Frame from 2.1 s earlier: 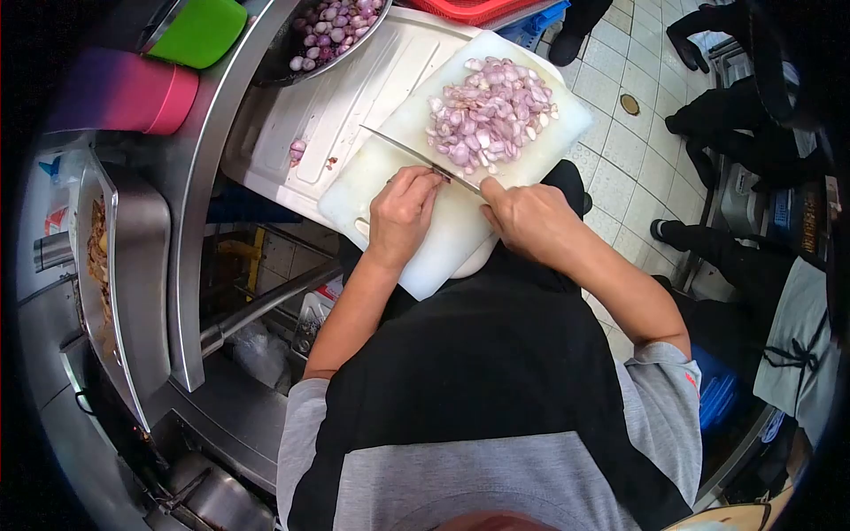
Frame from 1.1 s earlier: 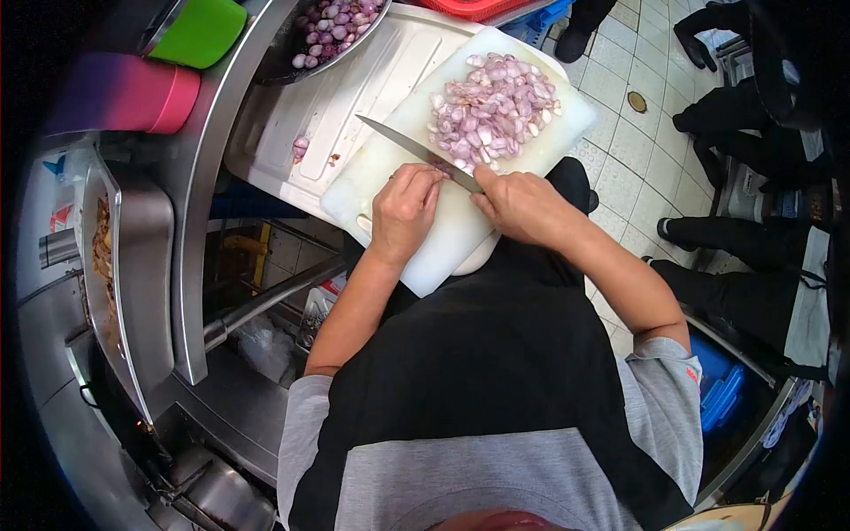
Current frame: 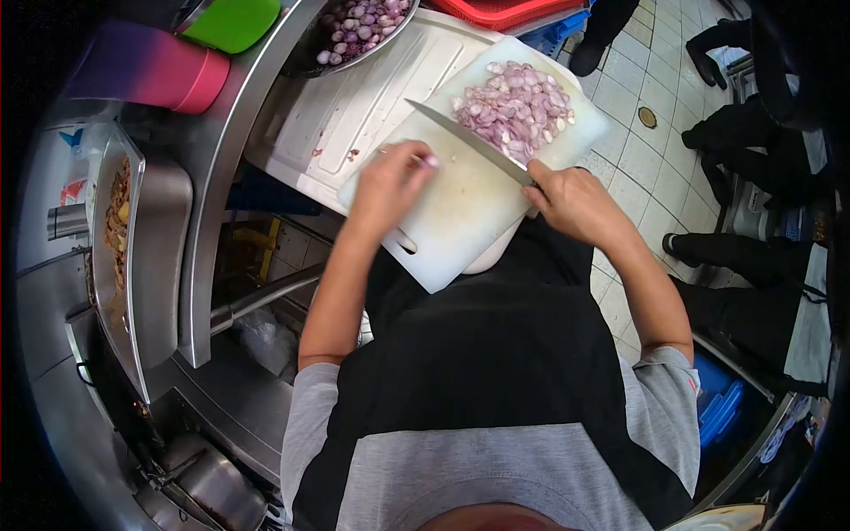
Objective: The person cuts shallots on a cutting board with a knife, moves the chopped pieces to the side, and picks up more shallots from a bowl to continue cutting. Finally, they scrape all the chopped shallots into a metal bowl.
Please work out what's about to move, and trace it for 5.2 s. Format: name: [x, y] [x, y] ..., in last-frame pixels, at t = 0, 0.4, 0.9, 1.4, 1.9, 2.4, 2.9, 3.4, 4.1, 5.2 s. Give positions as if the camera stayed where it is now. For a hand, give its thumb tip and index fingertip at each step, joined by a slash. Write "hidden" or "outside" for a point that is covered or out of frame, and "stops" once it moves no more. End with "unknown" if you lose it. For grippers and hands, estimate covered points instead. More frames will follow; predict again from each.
chef's knife with black handle: [486, 149] [484, 159] [477, 177] [471, 174] [465, 172] [461, 170] [459, 170] [459, 171] [456, 172] [450, 175]
peeled purple shallot: [430, 162] [449, 172] [451, 173] [450, 173] [449, 173] [449, 173] [449, 172] [449, 173] [445, 173] [449, 183]
left hand: [428, 173]/[424, 154] [442, 180]/[446, 165] [446, 175]/[446, 165] [443, 177]/[444, 167] [441, 177]/[442, 167] [440, 179]/[441, 167] [441, 179]/[440, 168] [441, 178]/[438, 168] [440, 179]/[438, 169] [440, 191]/[441, 181]
right hand: [529, 192]/[543, 182] [527, 203]/[541, 193] [524, 223]/[537, 212] [520, 220]/[534, 209] [516, 216]/[529, 205] [510, 213]/[526, 203] [509, 214]/[522, 202] [509, 215]/[521, 202] [502, 217]/[516, 204] [502, 216]/[502, 205]

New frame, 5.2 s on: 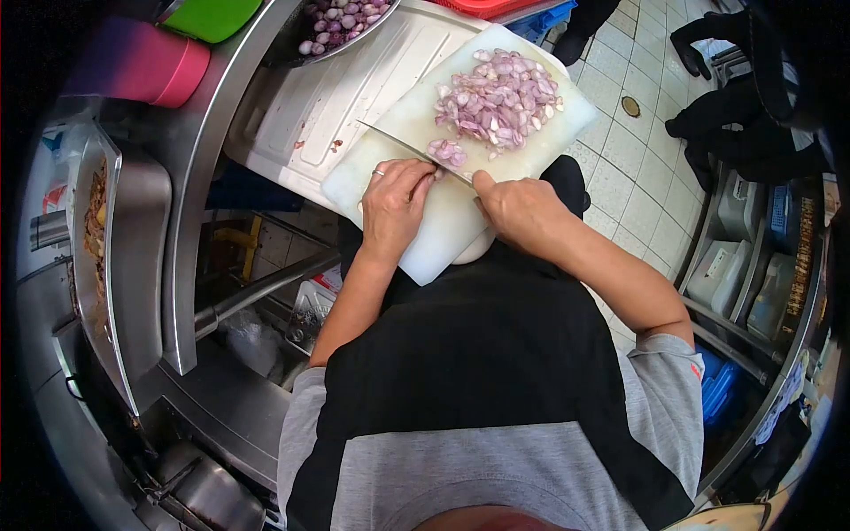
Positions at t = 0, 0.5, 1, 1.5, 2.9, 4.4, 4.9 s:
chef's knife with black handle: [438, 163] [439, 164] [456, 141] [458, 151] [442, 168] [461, 173] [492, 153]
left hand: [428, 179]/[429, 170] [428, 179]/[428, 170] [436, 184]/[446, 167] [437, 192]/[437, 182] [429, 181]/[434, 174] [358, 203]/[346, 191] [380, 224]/[372, 218]
right hand: [493, 203]/[492, 192] [489, 202]/[494, 190] [495, 179]/[506, 169] [501, 193]/[513, 181] [482, 208]/[495, 198] [514, 215]/[525, 199] [538, 182]/[550, 170]

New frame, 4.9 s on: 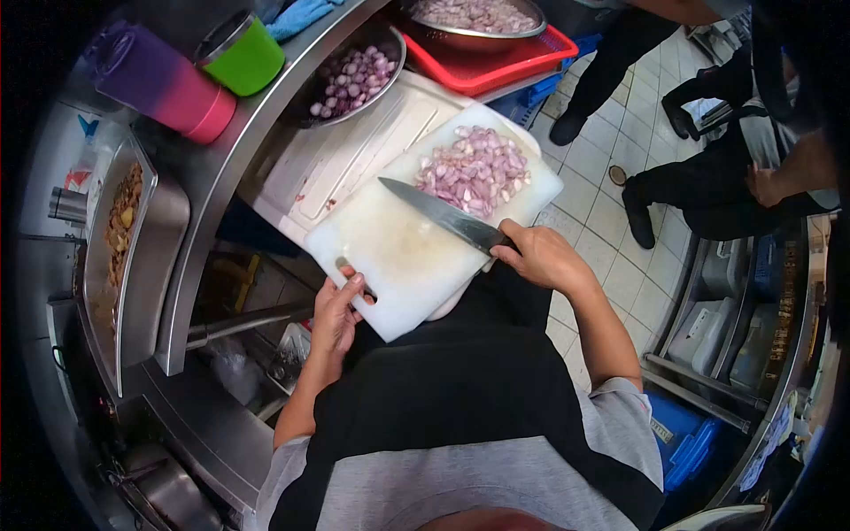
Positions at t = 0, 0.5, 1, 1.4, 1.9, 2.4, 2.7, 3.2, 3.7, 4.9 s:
chef's knife with black handle: [460, 223] [460, 206] [466, 67] [479, 26] [488, 12] [490, 8] [485, 18] [491, 44] [521, 67] [508, 45]
white plastic cutting board: [434, 219] [435, 208] [436, 91] [437, 58] [433, 57] [421, 69] [406, 144] [434, 212] [453, 229] [401, 207]
pile of chopped shallots: [474, 171] [475, 151] [471, 32] [473, 11] stops
left hand: [359, 277]/[353, 271] [362, 272]/[357, 273] [394, 131]/[391, 124] [409, 79]/[406, 73] [400, 78]/[392, 70] [371, 117]/[366, 115] [338, 224]/[338, 209] [345, 263]/[348, 264] [347, 246]/[353, 250] [317, 260]/[326, 266]
right hand: [498, 249]/[510, 239] [511, 226]/[522, 210] [521, 76]/[521, 68] [513, 29]/[512, 26] [514, 17]/[513, 14] [512, 17]/[516, 17] [498, 24]/[510, 23] [502, 51]/[497, 37] [535, 77]/[523, 70] [529, 85]/[520, 58]

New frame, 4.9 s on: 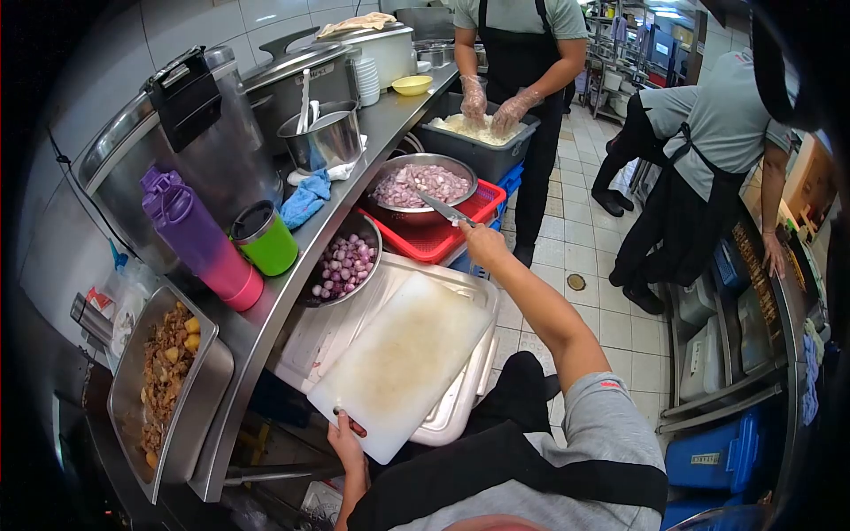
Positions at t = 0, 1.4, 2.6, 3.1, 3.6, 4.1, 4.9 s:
chef's knife with black handle: [452, 214] [435, 243] [439, 231] [406, 208] [420, 239] [433, 323] [429, 282]
left hand: [340, 412]/[348, 416] [339, 411]/[347, 415] [340, 410]/[348, 415] [340, 412]/[348, 416] [340, 412]/[348, 415] [341, 412]/[314, 401] [368, 255]/[358, 225]
right hand: [474, 241]/[462, 222] [448, 250]/[444, 237] [453, 251]/[452, 238] [410, 220]/[412, 206] [431, 254]/[428, 240] [462, 345]/[459, 321] [447, 314]/[450, 297]

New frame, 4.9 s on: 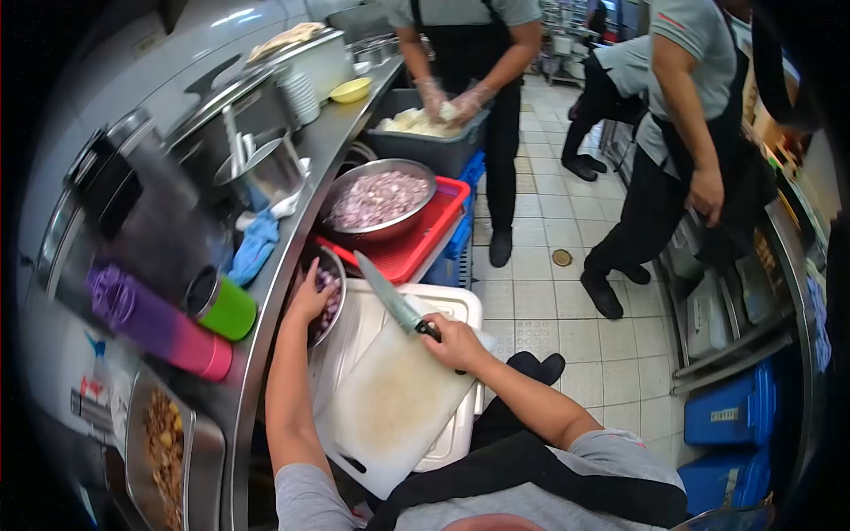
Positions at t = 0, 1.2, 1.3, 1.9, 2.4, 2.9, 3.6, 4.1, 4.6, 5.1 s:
handful of peeled shallots: hidden [295, 309] [295, 333] [303, 365] [316, 380] stops
left hand: [333, 288]/[316, 258] [303, 313]/[302, 309] [304, 337]/[301, 325] [310, 366]/[312, 360] [323, 390]/[326, 375] [327, 390]/[317, 366] [320, 398]/[304, 378] [306, 331]/[295, 320] [329, 329]/[305, 302] [321, 324]/[313, 307]

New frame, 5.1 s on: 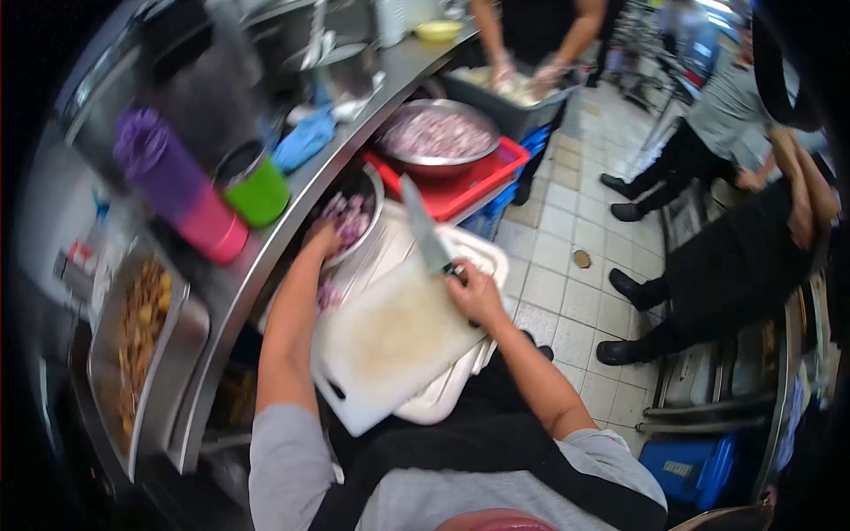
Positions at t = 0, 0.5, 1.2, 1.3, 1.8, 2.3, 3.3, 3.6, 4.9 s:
handful of peeled shallots: [328, 228] [311, 255] [315, 299] [320, 297] [324, 303] [321, 310] stops
left hand: [343, 238]/[340, 220] [319, 221]/[324, 215] [317, 296]/[312, 283] [321, 300]/[317, 285] [328, 304]/[324, 273] [322, 298]/[312, 276] [299, 291]/[281, 281] [308, 282]/[298, 267] [351, 310]/[347, 305]

